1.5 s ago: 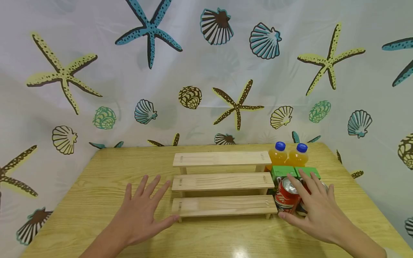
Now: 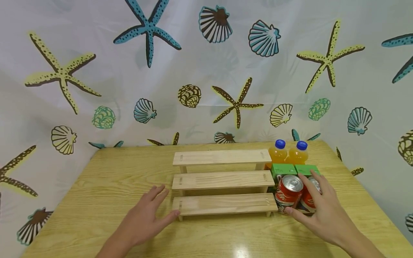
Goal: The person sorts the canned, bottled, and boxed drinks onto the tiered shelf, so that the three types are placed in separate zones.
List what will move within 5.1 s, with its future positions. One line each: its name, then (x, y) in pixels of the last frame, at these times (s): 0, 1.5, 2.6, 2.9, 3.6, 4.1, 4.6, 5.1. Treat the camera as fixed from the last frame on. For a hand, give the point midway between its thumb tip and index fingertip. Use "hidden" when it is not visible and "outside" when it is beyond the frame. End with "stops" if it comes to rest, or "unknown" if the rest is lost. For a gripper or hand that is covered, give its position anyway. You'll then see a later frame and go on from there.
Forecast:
right hand: (271, 184) (290, 182) (293, 182) stops

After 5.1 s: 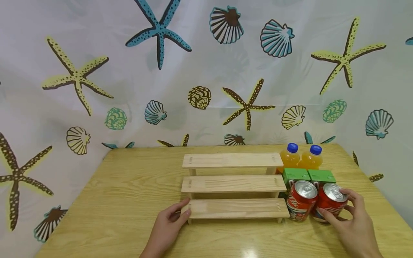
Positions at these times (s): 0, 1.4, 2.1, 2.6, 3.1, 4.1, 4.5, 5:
red cola can: (329, 202) (339, 196) (344, 191) (347, 187) (346, 182) (328, 181) (317, 181) (309, 180)
right hand: (306, 190) (317, 184) (322, 179) (325, 176) (324, 172) (308, 170) (298, 170) (290, 169)

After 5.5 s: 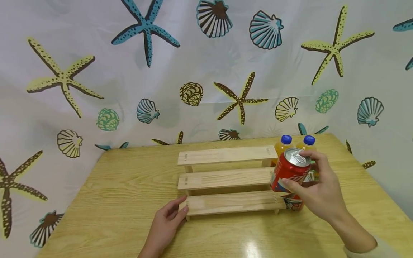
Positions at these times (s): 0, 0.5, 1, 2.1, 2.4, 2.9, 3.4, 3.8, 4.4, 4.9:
red cola can: (290, 172) (282, 171) (268, 171) (250, 169) (246, 167) (241, 166) (235, 164) (230, 164) (222, 162) (218, 158)
right hand: (272, 162) (264, 161) (252, 161) (235, 160) (231, 159) (226, 158) (220, 156) (215, 155) (209, 153) (204, 150)

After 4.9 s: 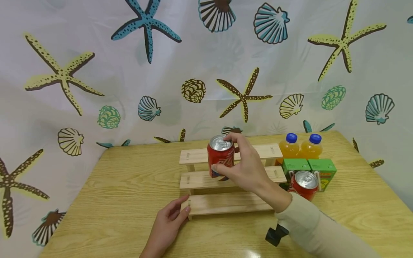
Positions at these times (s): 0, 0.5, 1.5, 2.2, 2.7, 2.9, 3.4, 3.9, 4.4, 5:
red cola can: (221, 158) (215, 153) (205, 146) (202, 142) (201, 140) stops
right hand: (207, 149) (201, 146) (192, 140) (190, 135) (188, 132) (187, 132) (186, 133) (188, 132) (190, 132) (193, 132)

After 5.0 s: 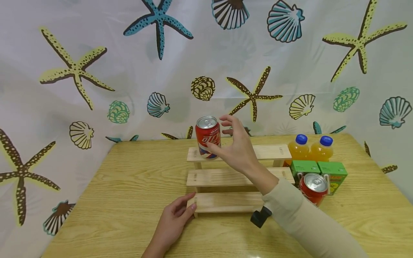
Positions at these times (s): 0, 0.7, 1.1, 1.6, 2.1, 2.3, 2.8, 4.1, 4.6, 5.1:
right hand: (202, 130) (206, 134) (208, 135) (211, 137) (214, 139) (215, 139) (217, 142) (228, 147) (232, 150) (237, 153)

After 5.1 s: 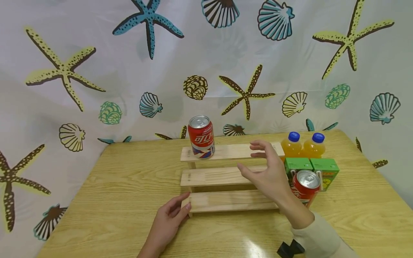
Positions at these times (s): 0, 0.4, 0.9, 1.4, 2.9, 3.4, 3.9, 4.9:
right hand: (230, 152) (233, 153) (239, 154) (243, 155) (258, 159) (263, 161) (273, 165) (285, 171)

